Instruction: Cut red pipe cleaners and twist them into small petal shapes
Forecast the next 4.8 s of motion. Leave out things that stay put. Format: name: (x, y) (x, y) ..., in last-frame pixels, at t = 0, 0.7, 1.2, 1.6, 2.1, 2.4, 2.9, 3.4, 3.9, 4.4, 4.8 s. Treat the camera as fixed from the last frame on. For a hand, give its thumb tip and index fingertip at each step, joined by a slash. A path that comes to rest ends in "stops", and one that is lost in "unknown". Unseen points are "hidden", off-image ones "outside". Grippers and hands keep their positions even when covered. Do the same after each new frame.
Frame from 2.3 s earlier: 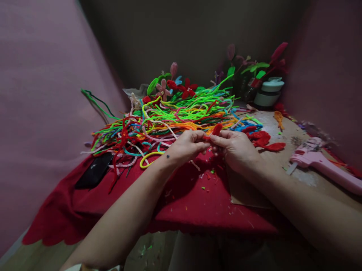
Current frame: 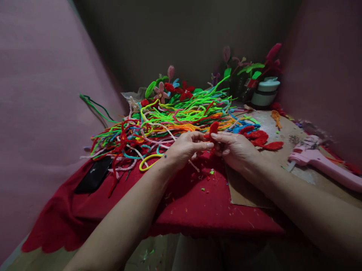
red pipe cleaner petal: (214, 129) (215, 131) (218, 131) (218, 132) (216, 133) (217, 134) (217, 130) (220, 130) (222, 130) (241, 118) (259, 122)
left hand: (218, 147)/(213, 144) (212, 150)/(207, 149) (215, 141)/(211, 134) (209, 141)/(213, 145) (209, 142)/(206, 148) (212, 143)/(208, 145) (205, 131)/(210, 147) (207, 141)/(205, 146) (211, 143)/(210, 147) (232, 127)/(225, 134) (250, 128)/(242, 132)
right hand: (211, 136)/(216, 140) (218, 125)/(218, 132) (209, 135)/(212, 136) (211, 138)/(216, 141) (209, 138)/(207, 142) (210, 137)/(221, 142) (210, 137)/(211, 141) (211, 134)/(211, 138) (210, 135)/(211, 139) (192, 180)/(204, 183) (195, 176)/(197, 179)

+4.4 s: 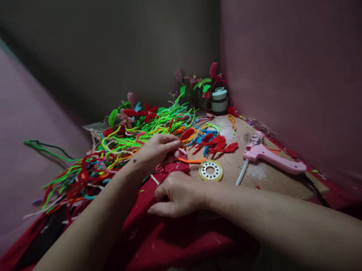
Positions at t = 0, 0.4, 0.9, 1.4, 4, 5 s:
red pipe cleaner petal: (187, 135) (209, 132) (206, 131) (206, 138) hidden hidden
left hand: (184, 143)/(180, 151) (207, 138)/(200, 144) (203, 139)/(199, 144) (194, 130)/(193, 142) (152, 162)/(150, 150) (147, 156)/(149, 146)
right hand: (150, 212)/(167, 210) (156, 205)/(163, 206) (155, 205)/(163, 205) (156, 203)/(166, 205) (167, 123)/(169, 123) unknown

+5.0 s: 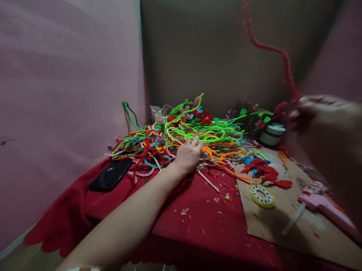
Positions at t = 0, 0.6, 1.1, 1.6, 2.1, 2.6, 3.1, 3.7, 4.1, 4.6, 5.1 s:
long red pipe cleaner: hidden (196, 128) (198, 139) (208, 136) (215, 140) (209, 145) (215, 150) (221, 151) (223, 153) (223, 157) (223, 157)
scissors with red and yellow handles: (186, 177) (186, 177) (186, 177) (186, 177) (185, 173) (182, 172) (189, 172) (198, 158) (198, 160) (199, 162) (199, 163)
left hand: (204, 152)/(205, 145) (215, 146)/(211, 149) (214, 145)/(209, 149) (220, 151)/(212, 157) (184, 172)/(186, 170) (183, 178)/(185, 170) (201, 189)/(199, 173) (195, 163)/(204, 154) (193, 164)/(203, 155) (195, 166)/(203, 160) (193, 168)/(203, 160)

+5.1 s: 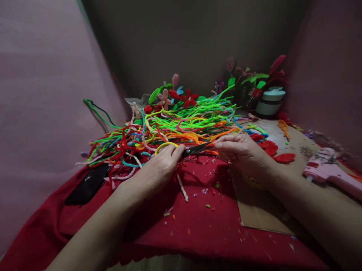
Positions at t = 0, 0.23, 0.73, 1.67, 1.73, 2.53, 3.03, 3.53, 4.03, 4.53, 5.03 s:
long red pipe cleaner: (205, 143) (204, 144) (207, 142) (206, 145) (205, 145) (207, 151) (208, 154) (208, 158) (210, 164) stops
scissors with red and yellow handles: (185, 153) (185, 153) (183, 151) (184, 151) (184, 151) (188, 156) (190, 159) (190, 161) (192, 167) (193, 169) (193, 170)
left hand: (175, 161)/(186, 150) (178, 162)/(187, 152) (175, 159)/(185, 149) (173, 157)/(181, 148) (173, 158)/(182, 149) (177, 163)/(188, 153) (182, 166)/(194, 154) (179, 168)/(193, 152) (181, 172)/(196, 159) (182, 173)/(192, 167) (181, 176)/(194, 171)
right hand: (214, 145)/(218, 152) (215, 147)/(218, 152) (214, 144)/(217, 151) (214, 150)/(215, 152) (214, 149)/(214, 152) (216, 153)/(215, 154) (219, 155)/(217, 158) (219, 161)/(217, 162) (220, 166)/(218, 168) stops

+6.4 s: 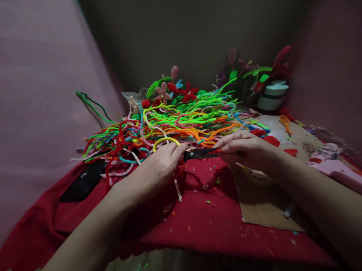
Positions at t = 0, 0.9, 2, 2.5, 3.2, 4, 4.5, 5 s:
long red pipe cleaner: (212, 152) (212, 154) (206, 149) (207, 140) (198, 144) (202, 146) (208, 133) (212, 132)
scissors with red and yellow handles: (188, 154) (188, 155) (191, 162) (189, 158) (175, 120) (171, 124) (176, 130) (190, 143)
left hand: (174, 161)/(189, 147) (176, 162)/(186, 151) (177, 165)/(189, 158) (184, 169)/(194, 158) (199, 130)/(182, 120) (191, 134)/(180, 124) (185, 143)/(182, 131) (181, 150)/(190, 138)
right hand: (222, 152)/(219, 152) (222, 156)/(216, 154) (217, 147)/(217, 147) (222, 136)/(225, 137) (205, 155)/(212, 160) (207, 150)/(211, 158) (216, 138)/(217, 143) (220, 138)/(218, 139)

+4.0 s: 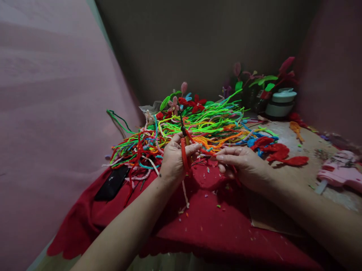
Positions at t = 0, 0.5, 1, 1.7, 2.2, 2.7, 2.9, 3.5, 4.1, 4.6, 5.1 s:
long red pipe cleaner: (210, 154) (216, 142) (219, 141) (219, 143) (220, 142) (219, 140) (219, 140) (218, 143) (206, 157) (208, 164) (209, 167)
scissors with red and yellow handles: (184, 135) (188, 140) (200, 151) (201, 151) (202, 151) (201, 152) (201, 152) (203, 154) (173, 137) (177, 135) (173, 134)
left hand: (201, 144)/(191, 135) (195, 151)/(193, 140) (192, 157)/(200, 146) (193, 156)/(199, 149) (193, 157)/(198, 153) (191, 157)/(197, 148) (191, 158)/(197, 150) (195, 161)/(200, 154) (195, 143)/(187, 138) (197, 146)/(191, 138) (194, 144)/(188, 136)
right hand: (215, 158)/(220, 165) (223, 147)/(224, 151) (227, 147)/(225, 148) (227, 149)/(225, 150) (228, 143)/(231, 147) (228, 142)/(229, 146) (226, 143)/(227, 146) (226, 145)/(228, 146) (215, 162)/(215, 163) (209, 166)/(217, 173) (209, 169)/(217, 175)

